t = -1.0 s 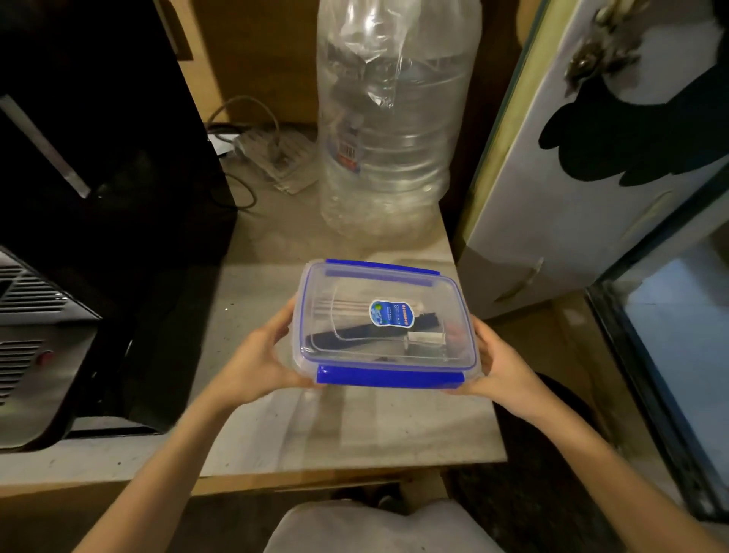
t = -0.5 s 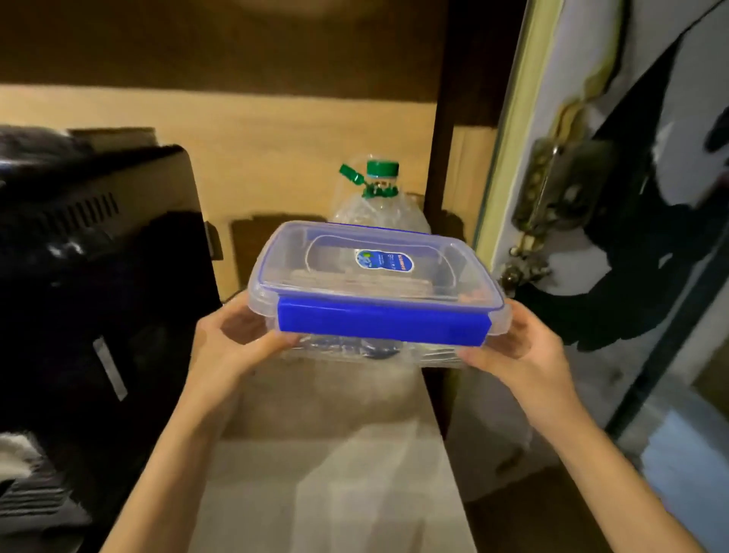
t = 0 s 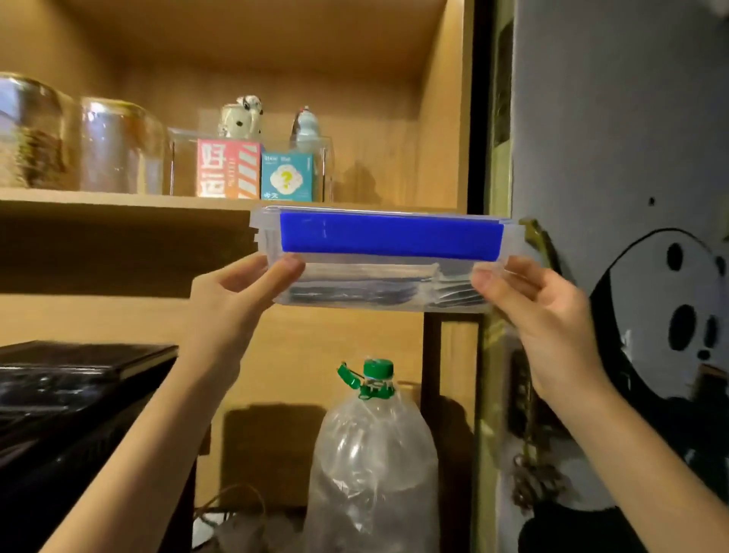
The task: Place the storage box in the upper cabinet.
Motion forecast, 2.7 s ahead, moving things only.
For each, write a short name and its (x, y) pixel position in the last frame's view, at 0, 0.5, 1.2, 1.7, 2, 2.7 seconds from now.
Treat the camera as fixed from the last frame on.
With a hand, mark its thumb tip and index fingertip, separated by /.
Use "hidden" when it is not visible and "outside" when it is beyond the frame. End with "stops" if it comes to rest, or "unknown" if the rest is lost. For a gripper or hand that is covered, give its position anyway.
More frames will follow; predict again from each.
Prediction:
clear storage box with blue clips: (387, 259) (387, 143) (373, 168) (374, 178) (374, 179) (389, 182)
left hand: (305, 260)/(311, 257) (325, 139)/(328, 153) (362, 155)/(336, 187) (404, 199)/(379, 178) (385, 209)/(358, 174) (393, 222)/(377, 179)
right hand: (482, 284)/(493, 249) (459, 144)/(472, 137) (431, 176)/(434, 177) (416, 179)/(420, 174) (408, 171)/(410, 178) (411, 191)/(426, 177)

